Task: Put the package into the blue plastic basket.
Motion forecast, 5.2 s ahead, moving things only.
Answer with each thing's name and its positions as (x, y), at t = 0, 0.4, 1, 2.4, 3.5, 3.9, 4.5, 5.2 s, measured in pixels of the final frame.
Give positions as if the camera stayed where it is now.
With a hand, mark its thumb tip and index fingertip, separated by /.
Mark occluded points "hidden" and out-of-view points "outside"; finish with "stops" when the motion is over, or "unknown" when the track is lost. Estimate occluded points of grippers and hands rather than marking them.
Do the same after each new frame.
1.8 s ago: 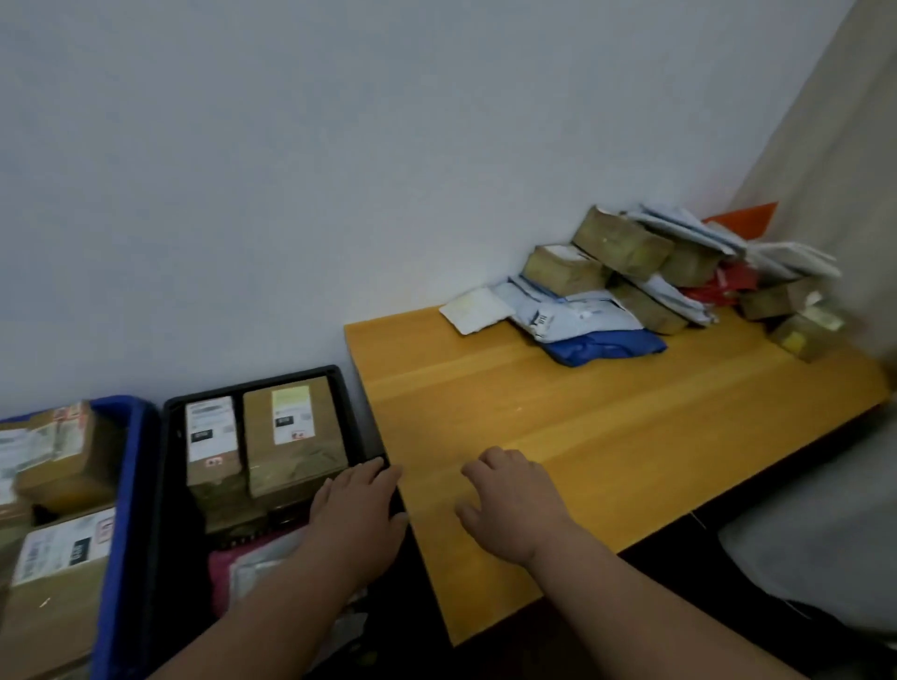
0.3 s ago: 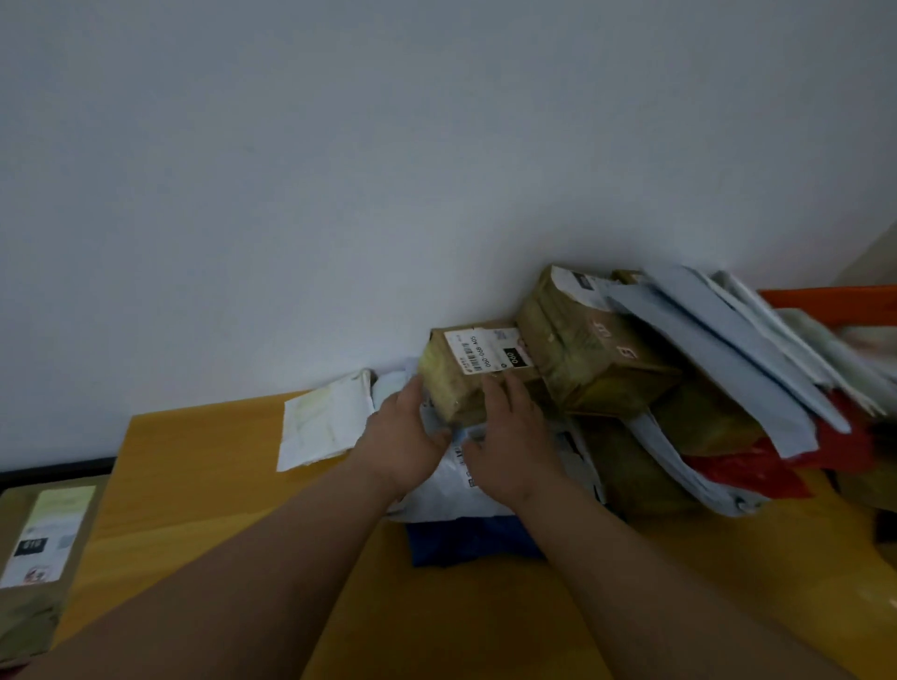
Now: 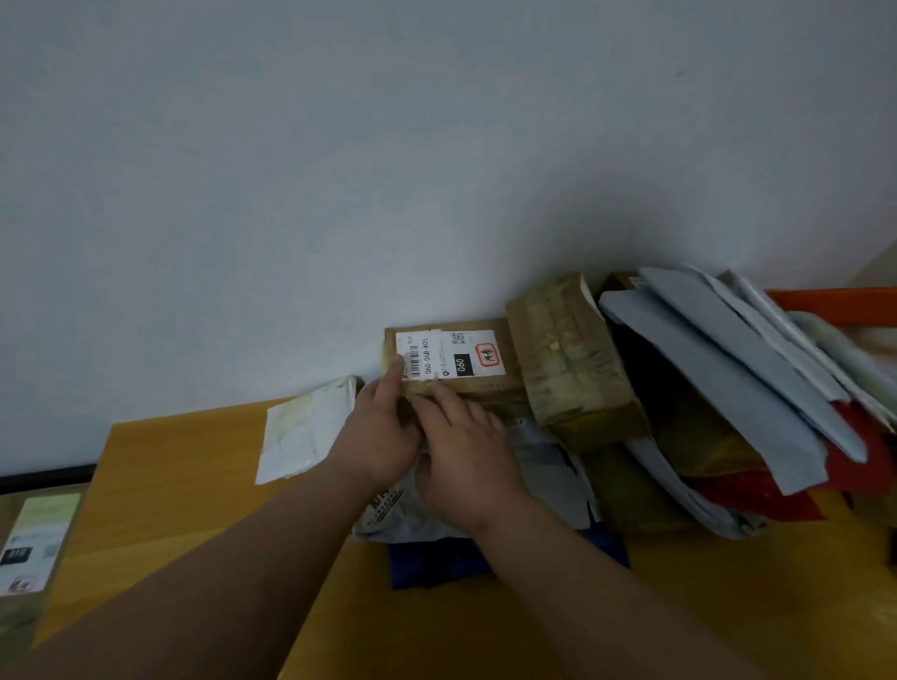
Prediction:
cardboard box with two red stickers: (572, 362) (576, 347) (573, 338) outside outside outside outside outside
cardboard box with one red-circled label: (453, 367) (445, 370) (444, 371) (463, 350) stops
left hand: (418, 416)/(404, 355) (434, 417)/(418, 366) (439, 429)/(415, 375) outside outside unknown
right hand: (420, 452)/(411, 390) (502, 410)/(503, 332) (539, 425)/(550, 375) outside/(278, 637) outside outside outside outside

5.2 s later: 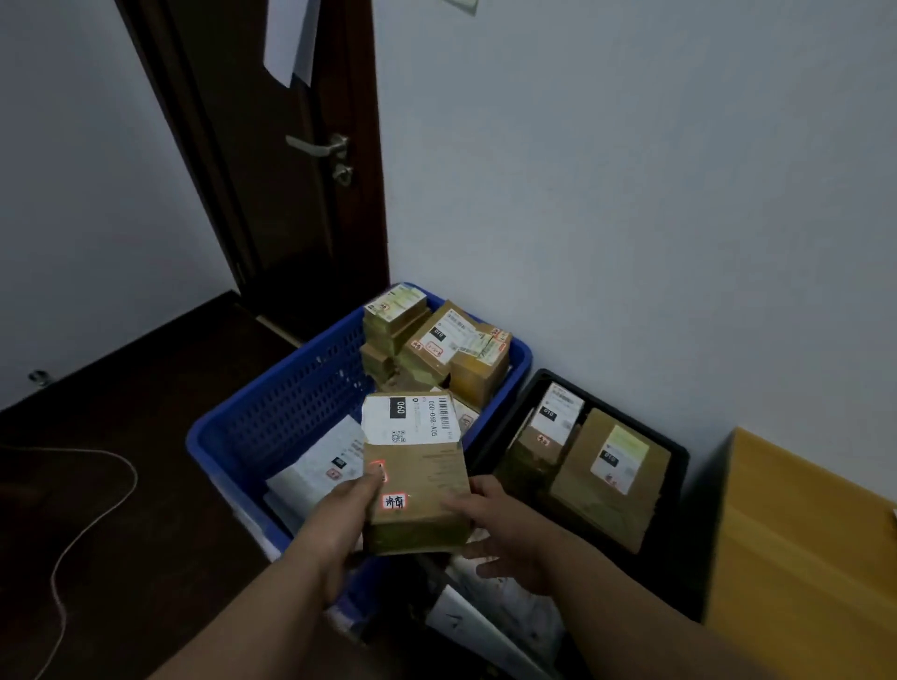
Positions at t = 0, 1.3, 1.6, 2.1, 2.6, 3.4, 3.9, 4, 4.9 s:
cardboard box with two red stickers: (415, 470) (339, 402) (346, 408) (372, 418) stops
left hand: (377, 463)/(393, 479) (322, 420)/(328, 418) (345, 427)/(347, 428) (352, 419)/(350, 416) (348, 419)/(343, 417) (335, 390)/(327, 372) (373, 427)/(378, 407) (396, 447)/(401, 431) outside
right hand: (442, 494)/(451, 489) (363, 407)/(374, 409) (376, 406)/(388, 408) (363, 426)/(386, 426) (358, 422)/(373, 421) (370, 386)/(379, 381) (418, 466)/(440, 450) (448, 491)/(471, 475) outside

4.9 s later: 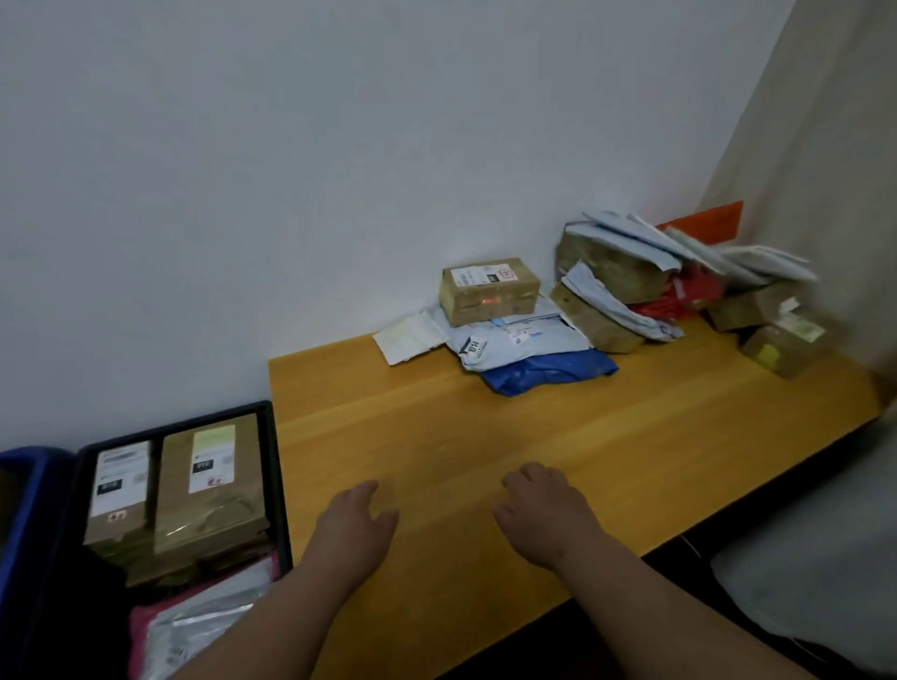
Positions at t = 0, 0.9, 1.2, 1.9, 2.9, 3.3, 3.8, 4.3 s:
cardboard box with one red-circled label: (489, 290) (489, 290) (483, 298) (472, 302) (434, 339) (364, 416) outside outside
left hand: (395, 500)/(372, 471) (466, 302)/(431, 280) (479, 297)/(466, 289) (438, 291)/(427, 286) (438, 361)/(410, 341) (361, 451)/(339, 430) outside outside
right hand: (495, 498)/(505, 478) (507, 298)/(529, 268) (514, 300)/(515, 282) (512, 271)/(513, 271) (492, 349)/(486, 351) (428, 419)/(424, 419) outside outside

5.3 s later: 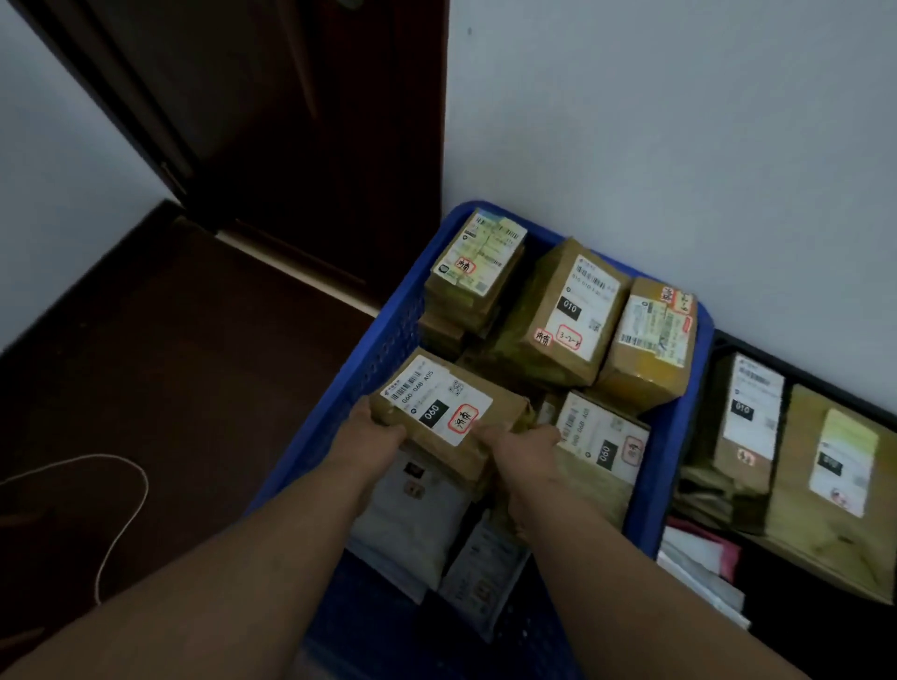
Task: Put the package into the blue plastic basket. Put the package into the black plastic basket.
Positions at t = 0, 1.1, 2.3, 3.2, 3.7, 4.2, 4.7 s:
left hand: (406, 426)/(390, 394) (427, 416)/(426, 401) (660, 674)/(615, 575) outside outside outside outside
right hand: (479, 424)/(529, 429) (446, 453)/(454, 421) outside/(758, 660) outside outside outside outside

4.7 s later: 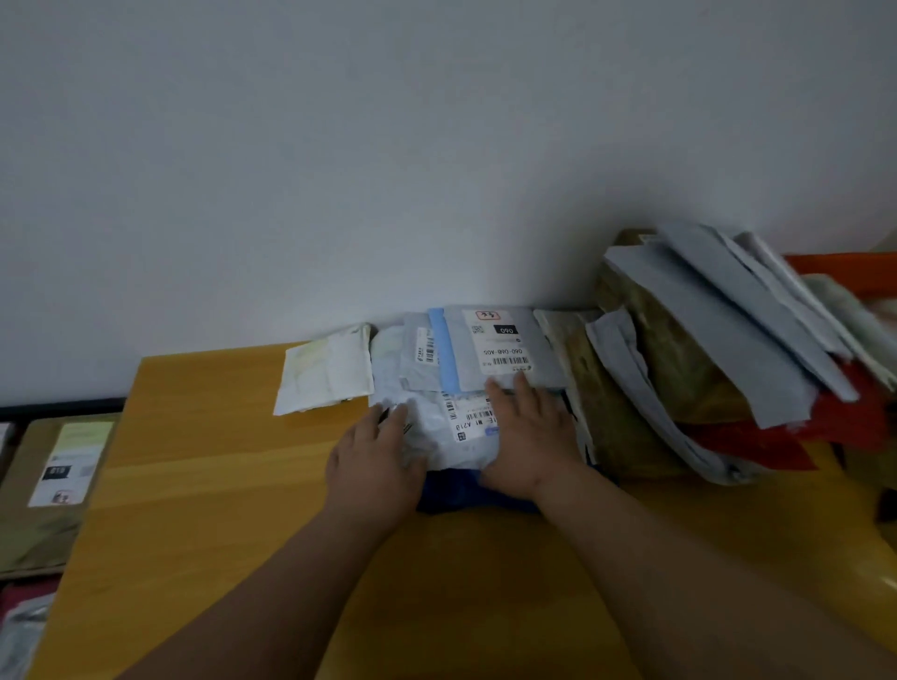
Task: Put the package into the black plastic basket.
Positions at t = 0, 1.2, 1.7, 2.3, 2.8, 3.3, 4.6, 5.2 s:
small gray mailer with 060 label: (502, 348) (387, 481) (396, 477) (386, 483) (355, 558) (313, 541) (27, 651) outside
light blue mailer: (444, 351) (335, 472) (451, 447) stops
small gray mailer with white label: (421, 352) (290, 479) (287, 501) stops
large gray mailer: (465, 418) (335, 582) (351, 607) (388, 594) stops
dark blue mailer: (469, 489) outside outside stops
left hand: (419, 450)/(402, 397) (285, 622)/(288, 572) (266, 609)/(258, 537) (324, 598)/(321, 554) (252, 558)/(259, 521) (175, 630)/(159, 638) outside outside
right hand: (479, 474)/(492, 375) (343, 624)/(367, 542) (399, 527)/(432, 475) (428, 516)/(427, 489) (384, 527)/(357, 550) (365, 547)/(365, 538) outside outside

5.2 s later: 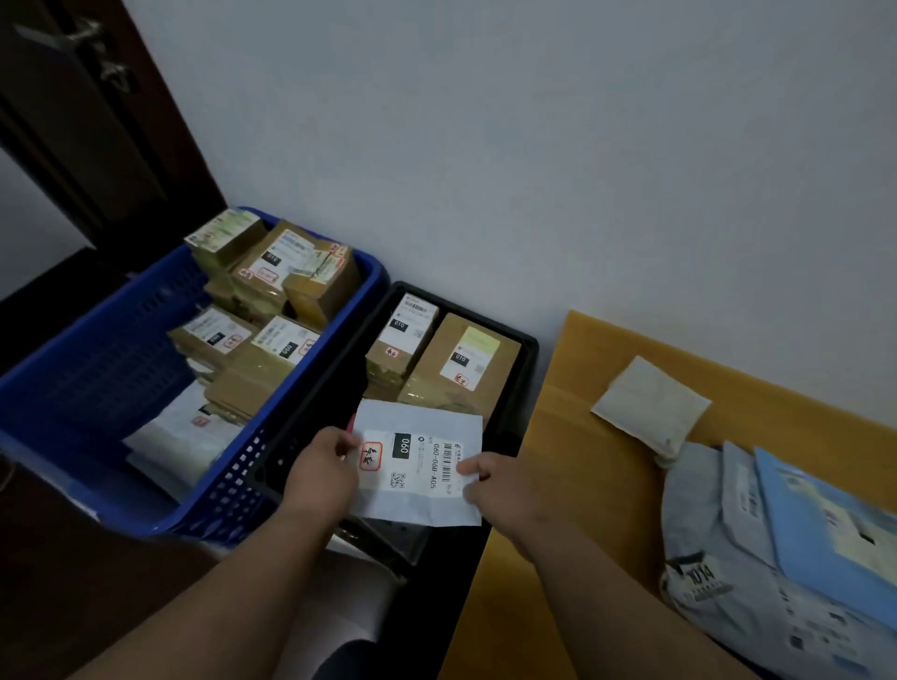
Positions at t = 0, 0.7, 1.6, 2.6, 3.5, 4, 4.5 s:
small gray mailer with 060 label: (416, 463) (376, 470) (393, 482) stops
light blue mailer: (834, 533) (834, 533) (834, 533) (795, 520) (675, 450) (568, 424) (433, 436)
left hand: (344, 457)/(357, 437) (333, 456)/(345, 448) (506, 468)/(507, 453) (712, 499)/(695, 475) (664, 513)/(677, 481) (558, 444)/(565, 429) (380, 416)/(338, 390)
right hand: (472, 489)/(456, 469) (397, 498)/(396, 489) (553, 456)/(545, 442) (797, 545)/(799, 549) (810, 559)/(813, 556) (684, 496)/(678, 485) (504, 455)/(518, 423)

